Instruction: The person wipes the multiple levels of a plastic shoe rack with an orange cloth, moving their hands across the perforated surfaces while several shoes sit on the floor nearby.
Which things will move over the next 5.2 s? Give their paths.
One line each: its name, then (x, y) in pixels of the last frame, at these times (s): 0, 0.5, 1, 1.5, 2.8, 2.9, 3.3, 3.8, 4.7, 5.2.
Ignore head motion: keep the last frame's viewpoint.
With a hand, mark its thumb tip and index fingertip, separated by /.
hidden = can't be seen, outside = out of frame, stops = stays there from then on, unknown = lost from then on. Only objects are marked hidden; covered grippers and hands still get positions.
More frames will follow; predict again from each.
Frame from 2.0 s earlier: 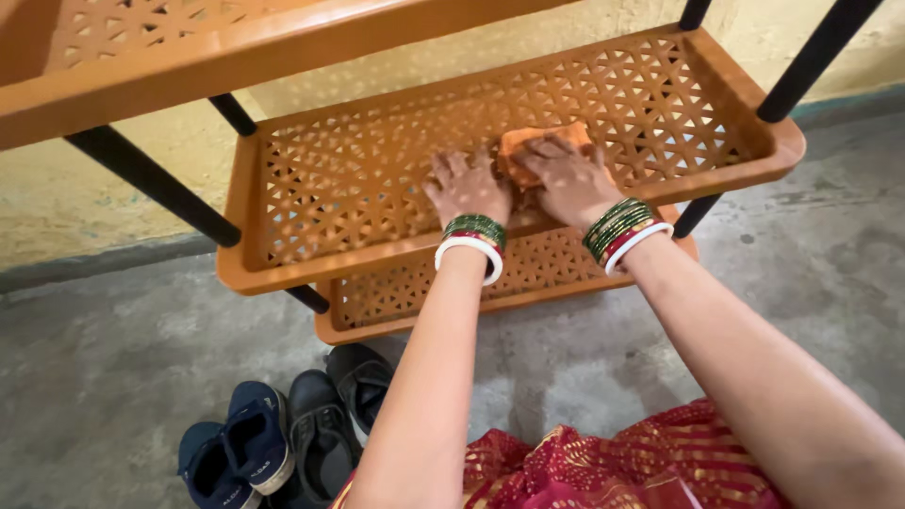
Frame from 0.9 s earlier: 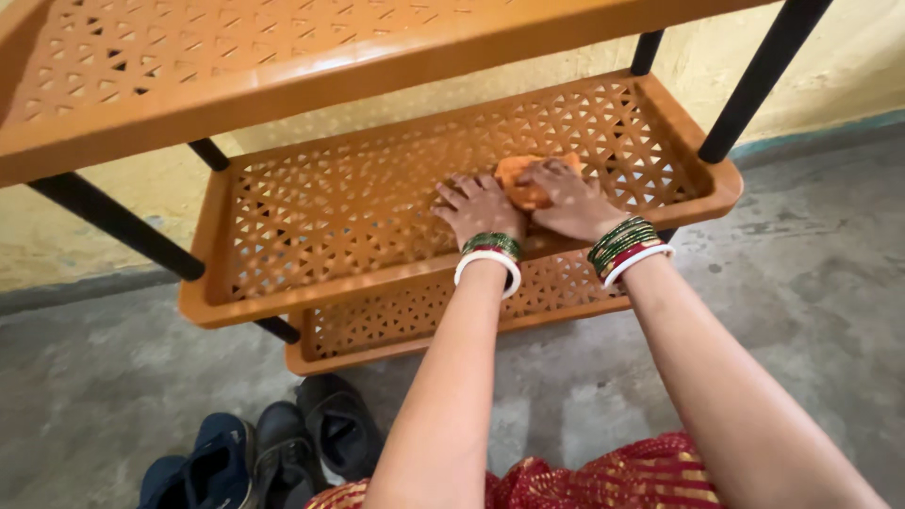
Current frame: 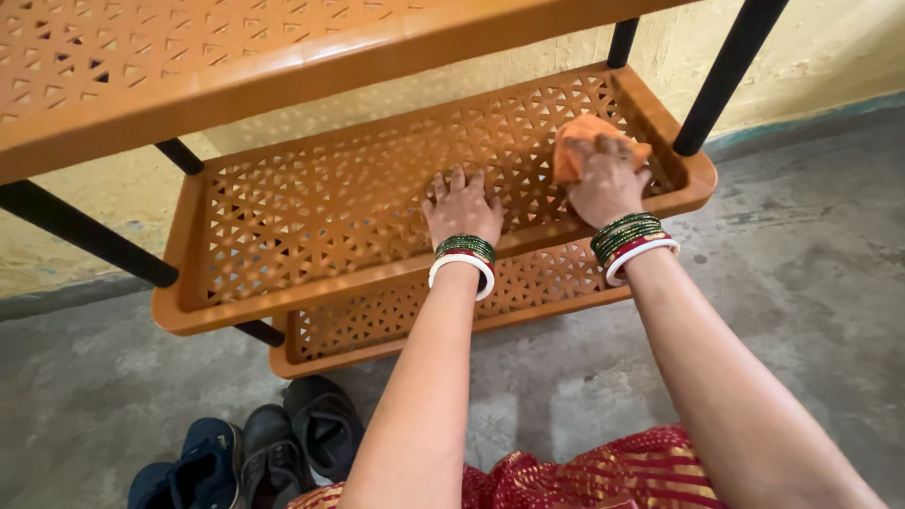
orange cloth: (597, 150) (545, 146) (520, 146) (548, 160) (541, 197) (568, 192) (550, 196) (565, 195) (482, 214) (432, 223)
left hand: (494, 199)/(476, 172) (497, 202)/(480, 177) (499, 198)/(478, 167) (502, 200)/(480, 168) (481, 204)/(473, 174) (484, 190)/(473, 176) (485, 194)/(475, 187) (474, 187)/(469, 167) (430, 167)/(436, 161) (389, 214)/(391, 210)
right hand: (574, 188)/(569, 143) (567, 175)/(522, 162) (536, 149)/(501, 145) (561, 160)/(527, 156) (545, 180)/(516, 180) (574, 156)/(540, 173) (558, 186)/(524, 182) (580, 175)/(540, 176) (482, 208)/(445, 197) (428, 225)/(414, 200)

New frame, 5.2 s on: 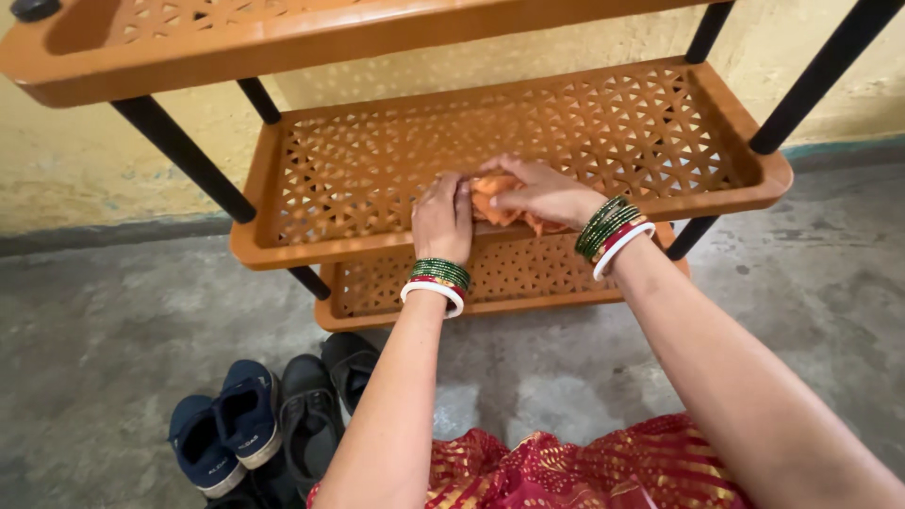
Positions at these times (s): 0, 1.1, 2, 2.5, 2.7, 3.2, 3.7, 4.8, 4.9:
orange cloth: (501, 199) (409, 207) (354, 238) (334, 235) (350, 234) (501, 187) (551, 183) (579, 265) (582, 257)
left hand: (462, 185)/(462, 182) (368, 182)/(369, 171) (297, 189)/(301, 181) (280, 192)/(288, 184) (303, 186)/(315, 188) (488, 185)/(489, 183) (563, 213)/(562, 182) (557, 274)/(556, 235) (559, 274)/(554, 234)
right hand: (498, 200)/(485, 175) (401, 231)/(394, 183) (358, 256)/(336, 219) (334, 238)/(318, 223) (356, 242)/(324, 219) (507, 233)/(499, 222) (567, 249)/(564, 225) (593, 272)/(567, 253) (599, 265)/(571, 246)

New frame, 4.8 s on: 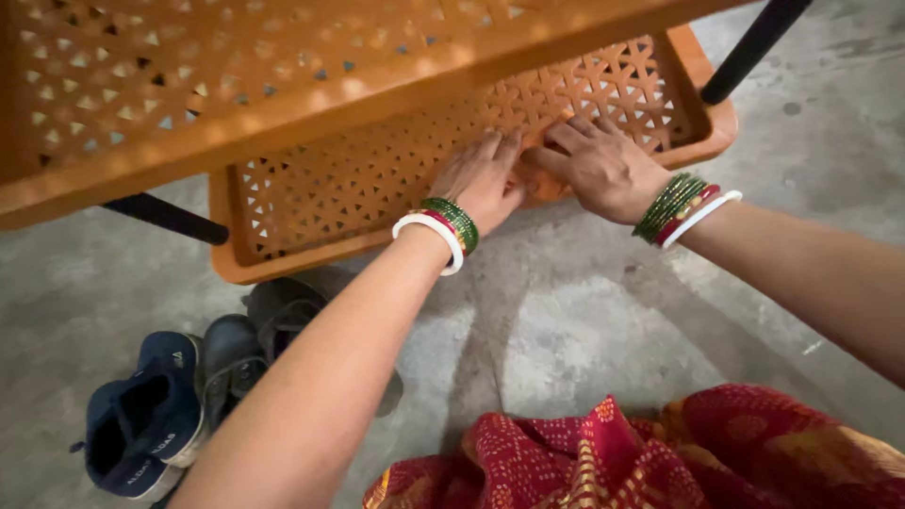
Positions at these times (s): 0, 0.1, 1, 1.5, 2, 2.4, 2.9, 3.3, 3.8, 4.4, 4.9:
orange cloth: (549, 168) (552, 157) (532, 166) (618, 146) (526, 177) (483, 185) (429, 197) (413, 200) (384, 208) (361, 184) (348, 189)
left hand: (520, 185)/(515, 127) (524, 183)/(513, 127) (501, 187)/(502, 134) (483, 174)/(482, 142) (436, 158)/(432, 128) (415, 162)/(412, 137) (385, 177)/(393, 161) (375, 181)/(386, 170) (342, 179)/(347, 170) (328, 179)/(324, 167) (301, 184)/(306, 179)
right hand: (568, 176)/(531, 152) (577, 164)/(536, 141) (558, 178)/(531, 155) (601, 151)/(612, 141) (527, 168)/(529, 160) (500, 182)/(486, 167) (461, 188)/(440, 173) (433, 200)/(411, 179) (408, 205)/(387, 187) (379, 193)/(361, 174) (373, 180)/(345, 165)

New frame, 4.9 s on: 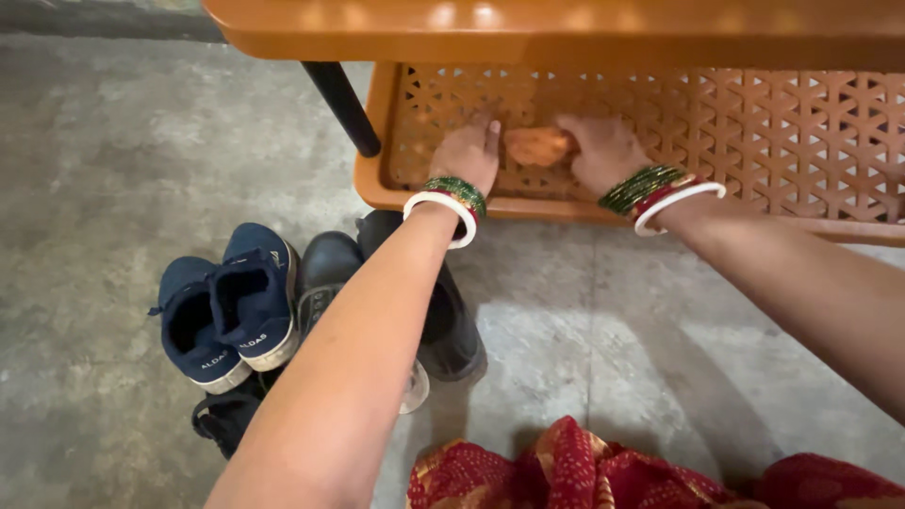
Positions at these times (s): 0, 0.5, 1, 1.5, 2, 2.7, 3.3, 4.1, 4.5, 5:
orange cloth: (539, 144) (488, 132) (470, 183) (650, 185) (773, 133) (778, 135) hidden hidden outside (765, 208)
left hand: (493, 122)/(490, 120) (471, 102)/(472, 105) (453, 115)/(461, 106) (585, 202)/(585, 167) (653, 199)/(651, 129) (667, 205)/(677, 124) (653, 202)/(661, 134) (663, 210)/(657, 144) (660, 219)/(667, 147) (704, 245)/(690, 230)
right hand: (572, 144)/(548, 118) (504, 138)/(488, 115) (475, 184)/(461, 171) (686, 177)/(649, 163) (772, 177)/(768, 130) (798, 175)/(766, 142) (772, 97)/(770, 82) (844, 92)/(837, 79) (864, 179)/(852, 145) (759, 219)/(764, 200)

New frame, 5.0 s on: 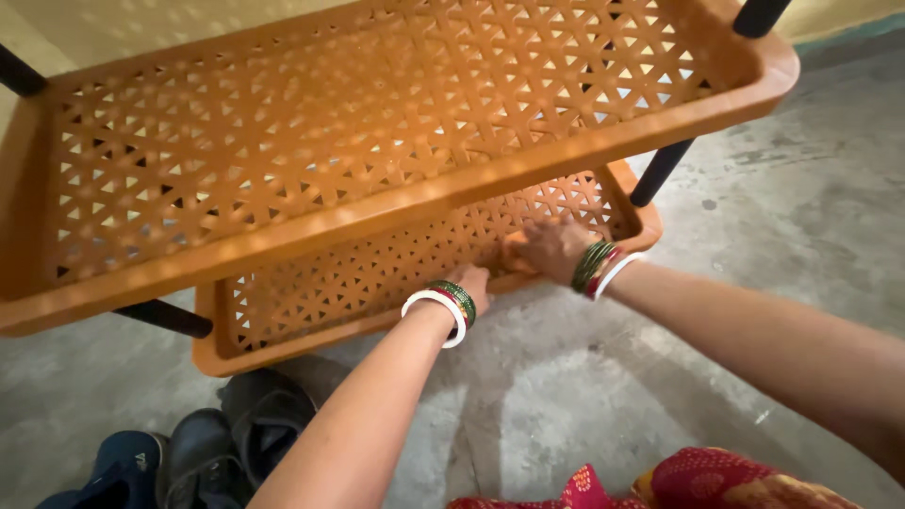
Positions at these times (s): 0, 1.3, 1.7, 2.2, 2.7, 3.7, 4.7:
orange cloth: (520, 252) (610, 112) (517, 136) outside outside (770, 137) outside
left hand: (489, 298)/(482, 286) (507, 184)/(478, 164) (468, 166)/(469, 163) (553, 138)/(551, 131) (693, 130)/(686, 69) (721, 135)/(694, 92) (722, 137)/(698, 87)
right hand: (519, 262)/(518, 245) (620, 109)/(611, 89) (528, 124)/(510, 110) outside outside (775, 107)/(759, 89) outside

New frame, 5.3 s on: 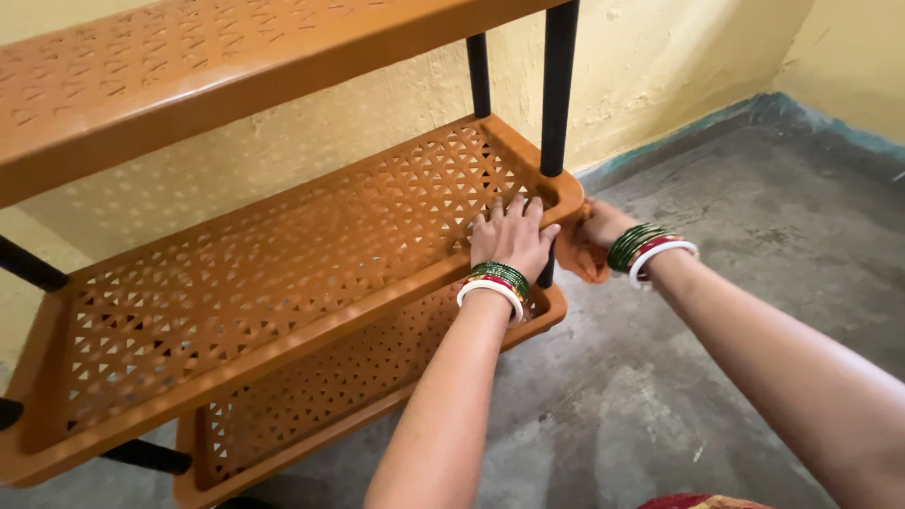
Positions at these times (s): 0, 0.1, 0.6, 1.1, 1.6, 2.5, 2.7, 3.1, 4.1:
orange cloth: (580, 250) (571, 264) (562, 262) (570, 256) (600, 138) (416, 267) (437, 243) (372, 284) (392, 223)
left hand: (555, 227)/(534, 200) (554, 226)/(534, 199) (556, 226)/(534, 197) (557, 226)/(537, 195) (558, 226)/(540, 199) (382, 259)/(370, 255) (360, 276)/(353, 277) (330, 292)/(320, 288) (226, 333)/(208, 324)
right hand: (573, 231)/(561, 209) (567, 246)/(566, 237) (550, 233)/(545, 234) (561, 224)/(556, 218) (600, 138)/(614, 92) (432, 259)/(401, 254) (458, 245)/(422, 223) (381, 285)/(358, 267) (408, 222)/(398, 200)

